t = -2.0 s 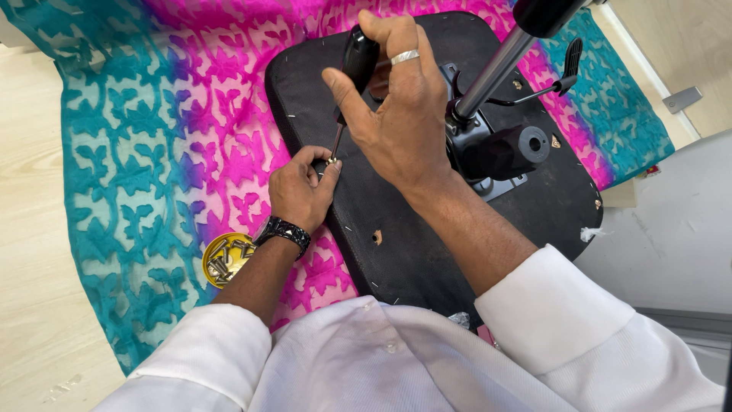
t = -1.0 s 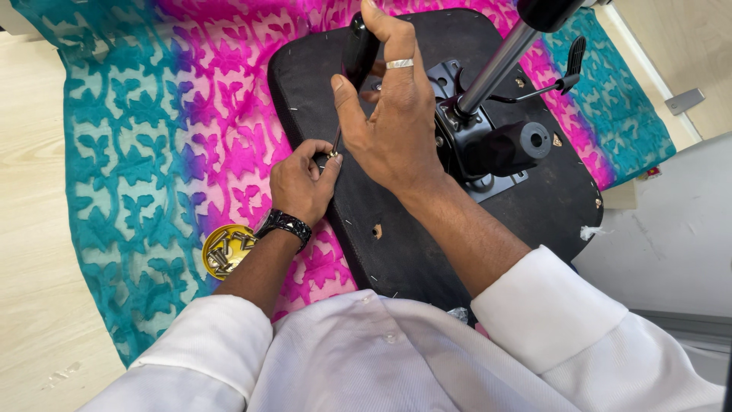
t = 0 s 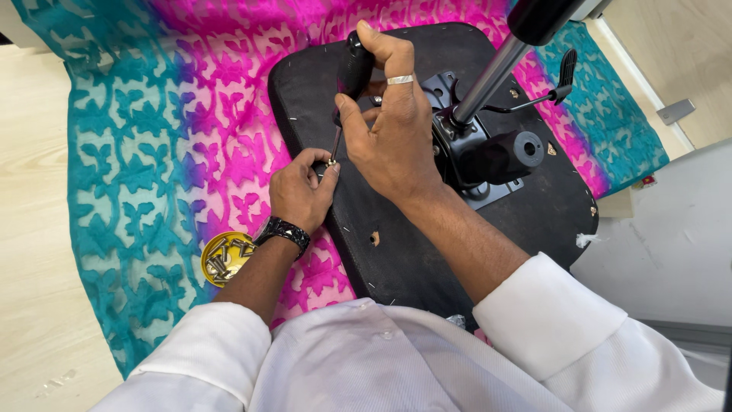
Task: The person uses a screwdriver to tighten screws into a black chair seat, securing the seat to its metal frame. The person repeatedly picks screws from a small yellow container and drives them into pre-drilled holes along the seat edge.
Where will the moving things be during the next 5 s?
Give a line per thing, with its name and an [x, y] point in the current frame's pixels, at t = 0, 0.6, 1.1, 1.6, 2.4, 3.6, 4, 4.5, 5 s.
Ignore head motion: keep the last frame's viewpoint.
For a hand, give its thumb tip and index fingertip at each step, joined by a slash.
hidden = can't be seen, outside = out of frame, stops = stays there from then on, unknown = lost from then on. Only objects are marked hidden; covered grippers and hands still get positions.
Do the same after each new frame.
right hand: [340, 90]/[364, 36] [338, 92]/[372, 45] [324, 78]/[353, 36] [337, 69]/[359, 28] [345, 74]/[374, 37] [347, 80]/[373, 41] [338, 78]/[367, 35] [350, 77]/[372, 42] [342, 75]/[370, 43]

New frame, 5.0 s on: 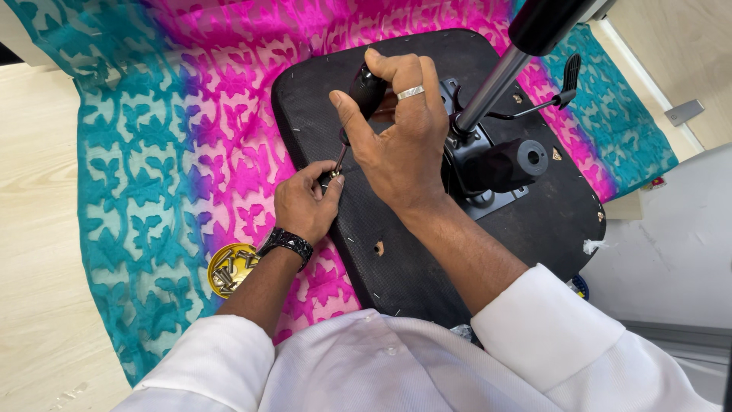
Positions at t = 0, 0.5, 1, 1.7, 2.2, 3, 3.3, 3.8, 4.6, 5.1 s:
black-handled screwdriver: [355, 114] [349, 112] [353, 112] [352, 115] [353, 112] [346, 114] [349, 109] [351, 109] [336, 115] [348, 115]
right hand: [338, 92]/[365, 61] [337, 91]/[357, 54] [337, 109]/[372, 56] [342, 106]/[373, 73] [339, 103]/[370, 63] [331, 99]/[362, 66] [337, 101]/[367, 65] [336, 94]/[363, 51] [311, 104]/[333, 67] [340, 99]/[360, 65]

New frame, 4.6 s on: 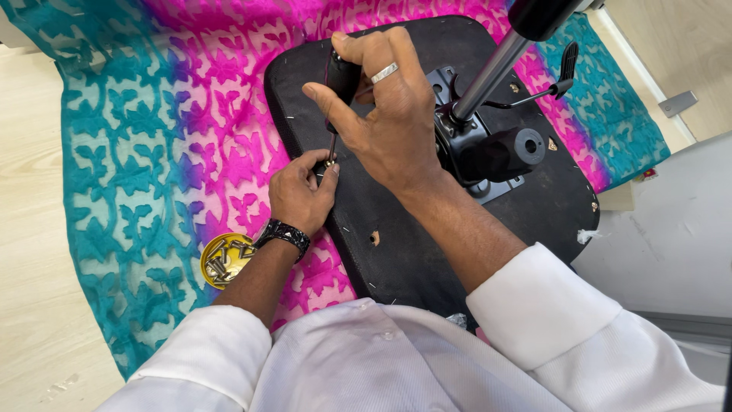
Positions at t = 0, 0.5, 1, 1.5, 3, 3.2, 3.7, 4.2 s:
black-handled screwdriver: [339, 101] [351, 100] [351, 100] [355, 94] [345, 92] [349, 95] [347, 98] [347, 105]
right hand: [313, 89]/[337, 49] [342, 84]/[365, 48] [328, 83]/[358, 49] [351, 82]/[372, 41] [333, 77]/[354, 44] [331, 76]/[357, 41] [331, 81]/[351, 37] [324, 87]/[351, 45]

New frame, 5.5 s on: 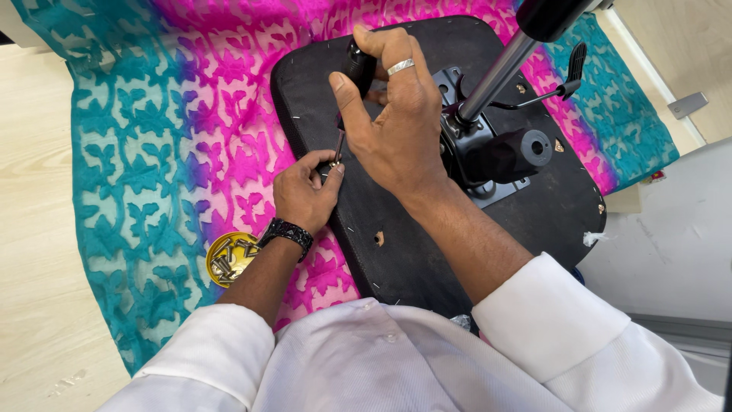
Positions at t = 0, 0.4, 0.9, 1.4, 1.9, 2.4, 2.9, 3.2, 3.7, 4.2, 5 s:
right hand: [335, 73]/[354, 46] [335, 82]/[350, 43] [330, 69]/[348, 37] [317, 81]/[338, 46] [340, 77]/[357, 43] [323, 77]/[347, 48] [315, 81]/[341, 48] [330, 81]/[346, 44] [327, 73]/[351, 44] [332, 72]/[357, 41] [321, 75]/[344, 40]

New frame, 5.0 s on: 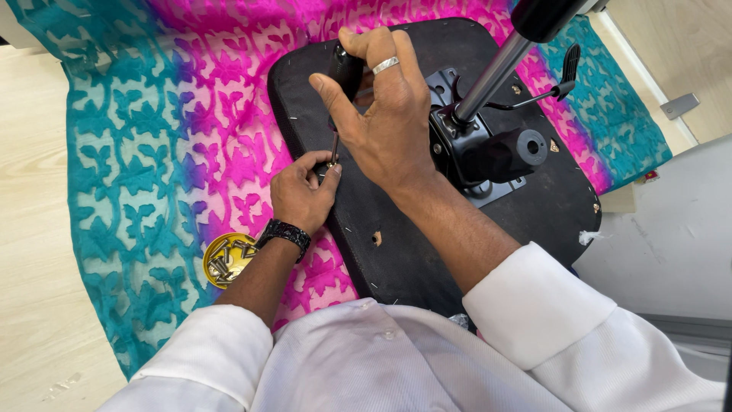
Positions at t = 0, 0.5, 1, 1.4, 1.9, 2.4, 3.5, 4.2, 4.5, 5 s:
black-handled screwdriver: [342, 97] [343, 90] [347, 99] [351, 101] [347, 101] [360, 102] [349, 98] [340, 102] [336, 103] [347, 104]
right hand: [318, 76]/[341, 41] [332, 70]/[349, 38] [323, 75]/[354, 46] [326, 73]/[354, 50] [327, 81]/[351, 43] [343, 82]/[380, 62] [334, 80]/[356, 45] [328, 91]/[347, 50] [318, 95]/[336, 59] [328, 89]/[352, 59]

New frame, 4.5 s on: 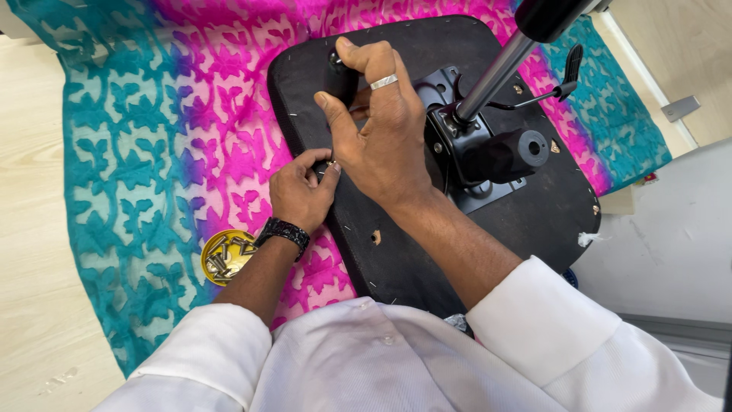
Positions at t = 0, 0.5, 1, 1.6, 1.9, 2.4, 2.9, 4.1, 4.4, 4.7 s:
black-handled screwdriver: [339, 98] [349, 100] [397, 121] [410, 189] [413, 185] [411, 180] stops
left hand: [336, 167]/[332, 157] [339, 170]/[334, 158] [336, 165]/[332, 154] [333, 166]/[334, 160] [280, 164]/[283, 155] [220, 225]/[214, 223] [253, 249]/[247, 231] [232, 250]/[226, 250] [245, 238]/[232, 241] [259, 243]/[244, 239]
right hand: [320, 91]/[339, 54] [331, 84]/[356, 54] [383, 77]/[398, 25] [388, 202]/[403, 180] [391, 200]/[408, 184] [389, 184]/[414, 186] stops

